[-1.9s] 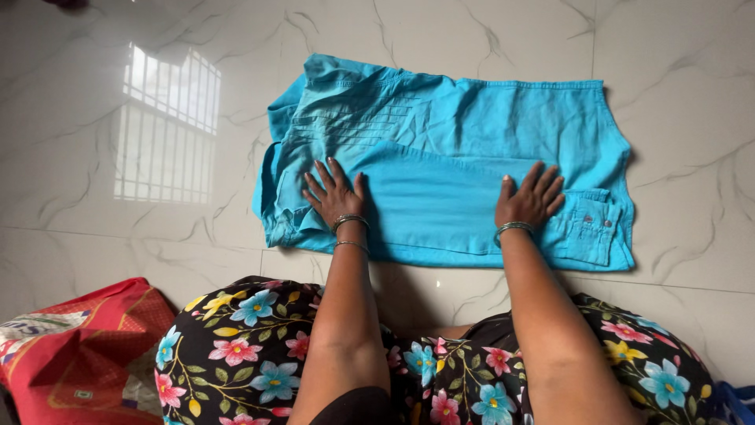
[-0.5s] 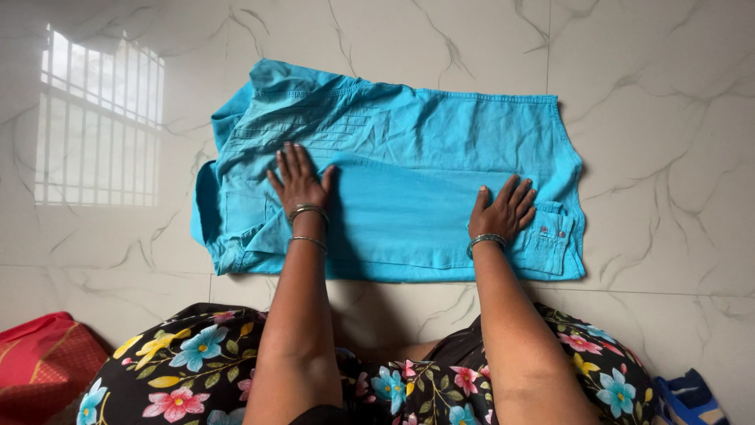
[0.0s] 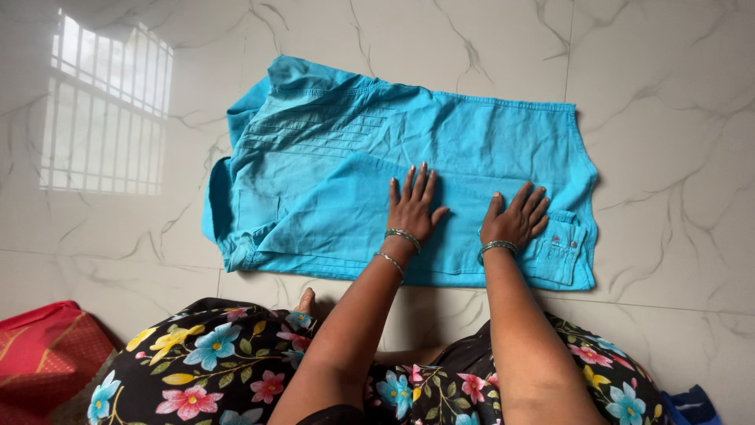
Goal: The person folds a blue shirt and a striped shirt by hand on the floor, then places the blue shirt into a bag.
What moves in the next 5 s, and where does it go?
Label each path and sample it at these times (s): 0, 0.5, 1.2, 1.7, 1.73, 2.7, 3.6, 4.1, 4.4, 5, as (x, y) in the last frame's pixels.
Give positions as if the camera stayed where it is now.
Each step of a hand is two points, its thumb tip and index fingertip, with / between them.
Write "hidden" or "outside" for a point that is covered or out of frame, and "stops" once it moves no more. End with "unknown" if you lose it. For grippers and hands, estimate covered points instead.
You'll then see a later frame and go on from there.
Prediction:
blue long-sleeved shirt: (401, 185) (401, 185) (401, 185) (401, 185) (401, 185) (417, 208) (421, 219) (418, 222) (407, 224) (415, 215)
left hand: (446, 201)/(426, 163) (328, 154)/(289, 138) (391, 174)/(362, 145) (304, 119)/(278, 96) (307, 106)/(291, 79) (288, 208)/(296, 178) (349, 246)/(348, 170) (364, 214)/(329, 203) (344, 199)/(343, 187) (297, 134)/(289, 132)
right hand: (497, 193)/(531, 184) (494, 198)/(528, 188) (527, 190)/(564, 186) (575, 142)/(625, 125) (568, 133)/(609, 109) (603, 220)/(599, 214) (506, 186)/(538, 168) (428, 210)/(446, 179) (434, 190)/(442, 177) (335, 155)/(348, 141)

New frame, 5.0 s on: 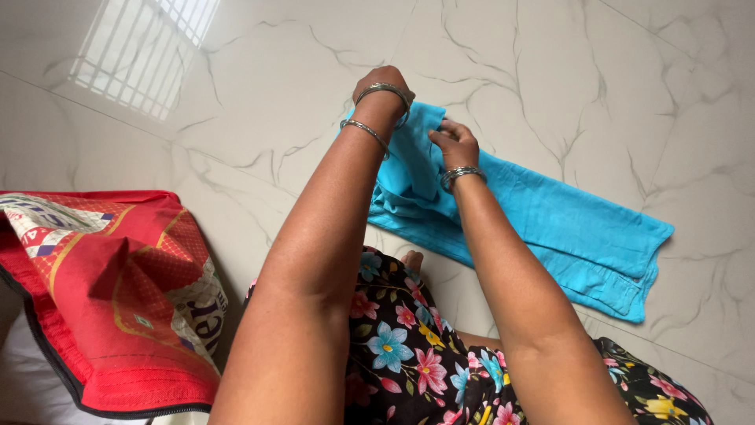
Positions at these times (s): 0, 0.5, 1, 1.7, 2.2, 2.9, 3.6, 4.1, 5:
blue long-sleeved shirt: (495, 215) (506, 219) (508, 220) (499, 215) (503, 213) (496, 217) (497, 212) (496, 219) (513, 217)
left hand: (410, 96)/(397, 91) (396, 104)/(391, 107) (390, 58)/(388, 59) (410, 73)/(404, 77) (372, 71)/(370, 69) (436, 137)/(470, 133) (454, 174)/(475, 126) (424, 194)/(410, 175) (416, 192)/(420, 162)
right hand: (428, 130)/(440, 121) (439, 122)/(432, 128) (456, 123)/(438, 133) (470, 127)/(483, 97) (468, 210)/(469, 204) (458, 115)/(452, 121) (724, 116)/(680, 81) (666, 269)/(682, 268) (682, 236)/(681, 214)

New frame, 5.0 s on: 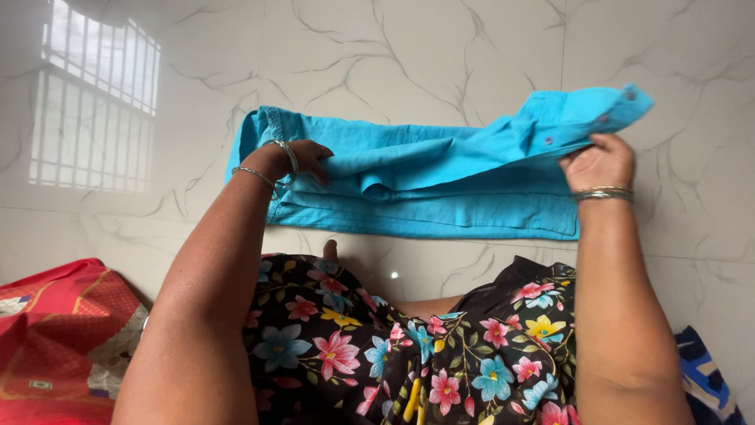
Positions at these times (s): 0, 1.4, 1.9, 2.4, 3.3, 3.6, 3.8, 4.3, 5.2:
left hand: (329, 186)/(331, 157) (335, 165)/(334, 150) (329, 148)/(321, 144) (304, 130)/(294, 125) (371, 207)/(363, 202) (319, 141)/(294, 132) (324, 151)/(307, 140) (309, 124)/(305, 129) (297, 154)/(292, 138)
right hand: (598, 136)/(592, 115) (711, 206)/(717, 198) (555, 173)/(564, 155) (576, 167)/(581, 158) (588, 163)/(599, 160) (476, 152)/(497, 136) (359, 226)/(363, 202) (393, 206)/(391, 201) (362, 218)/(360, 212)

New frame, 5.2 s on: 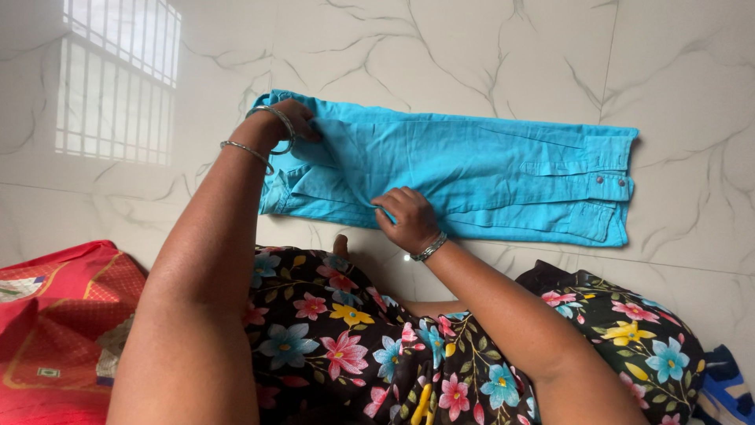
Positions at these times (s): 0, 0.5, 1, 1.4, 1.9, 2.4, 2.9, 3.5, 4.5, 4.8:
left hand: (314, 142)/(309, 125) (426, 178)/(424, 135) (379, 155)/(360, 110) (333, 120)/(297, 83) (449, 145)/(417, 111) (390, 144)/(372, 106) (362, 112)/(324, 92) (381, 155)/(366, 121) (445, 158)/(426, 121) (403, 145)/(387, 111)
right hand: (379, 210)/(377, 205) (418, 165)/(419, 145) (548, 138)/(585, 130) (556, 141)/(593, 136) (544, 141)/(580, 136) (547, 143)/(585, 137) (546, 143)/(581, 137) (546, 144)/(581, 139) (541, 140)/(576, 136) (538, 141)/(573, 135)

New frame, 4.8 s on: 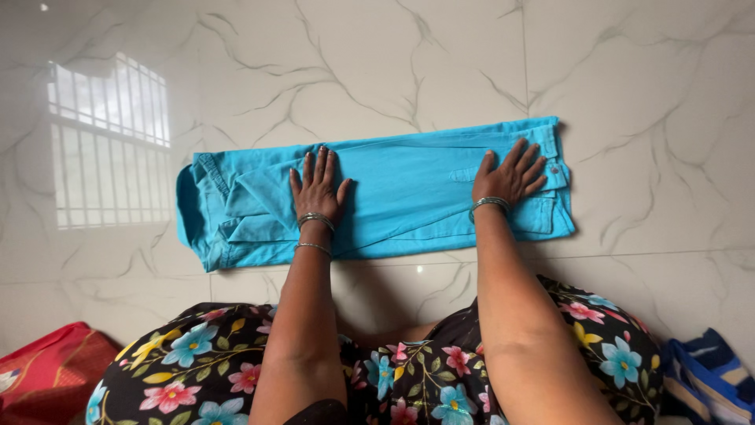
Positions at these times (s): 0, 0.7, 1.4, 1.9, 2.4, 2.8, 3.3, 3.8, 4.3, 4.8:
blue long-sleeved shirt: (377, 197) (377, 197) (377, 197) (377, 197) (377, 197) (377, 197) (377, 197) (346, 208) (356, 224) (338, 236)
left hand: (351, 180)/(330, 149) (299, 160)/(257, 155) (321, 185)/(296, 155) (388, 185)/(354, 157) (394, 190)/(364, 158) (390, 189)/(361, 157) (395, 193)/(368, 160) (392, 196)/(370, 170) (371, 189)/(391, 185) (419, 186)/(441, 181)
right hand: (489, 152)/(525, 140) (485, 152)/(523, 137) (482, 153)/(521, 137) (481, 152)/(518, 138) (445, 141)/(488, 114) (448, 149)/(479, 122) (524, 178)/(567, 169) (525, 175)/(555, 162) (544, 187)/(558, 163) (546, 191)/(559, 162)

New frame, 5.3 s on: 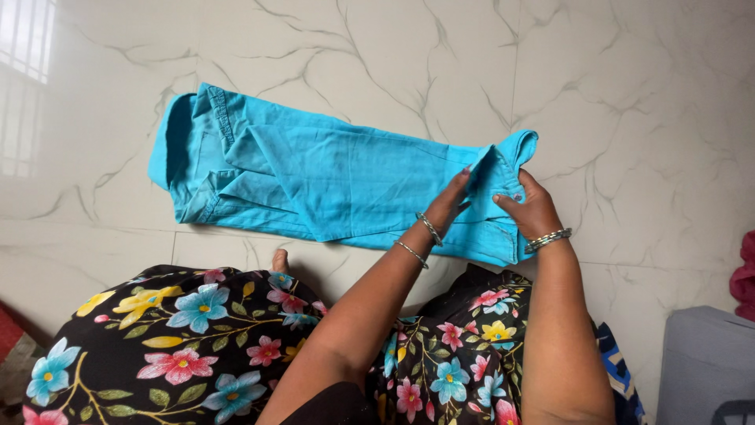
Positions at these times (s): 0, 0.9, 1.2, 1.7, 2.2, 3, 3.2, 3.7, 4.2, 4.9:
blue long-sleeved shirt: (350, 183) (308, 176) (341, 180) (352, 182) (356, 178) (354, 166) (368, 166) (356, 166) stops
left hand: (461, 170)/(474, 163) (365, 169)/(361, 158) (391, 183)/(383, 170) (372, 176)/(361, 165) (386, 189)/(379, 168) (426, 170)/(410, 159) (404, 174)/(395, 165) (430, 182)/(425, 149) (384, 147)/(358, 115) (441, 165)/(433, 131)
right hand: (495, 199)/(503, 171) (427, 191)/(444, 182) (455, 184)/(469, 177) (418, 171)/(424, 149) (425, 177)/(413, 155) (408, 172)/(404, 168) (425, 170)/(433, 143) (423, 160)/(438, 129) (416, 152)/(434, 126) (419, 157)/(431, 130)

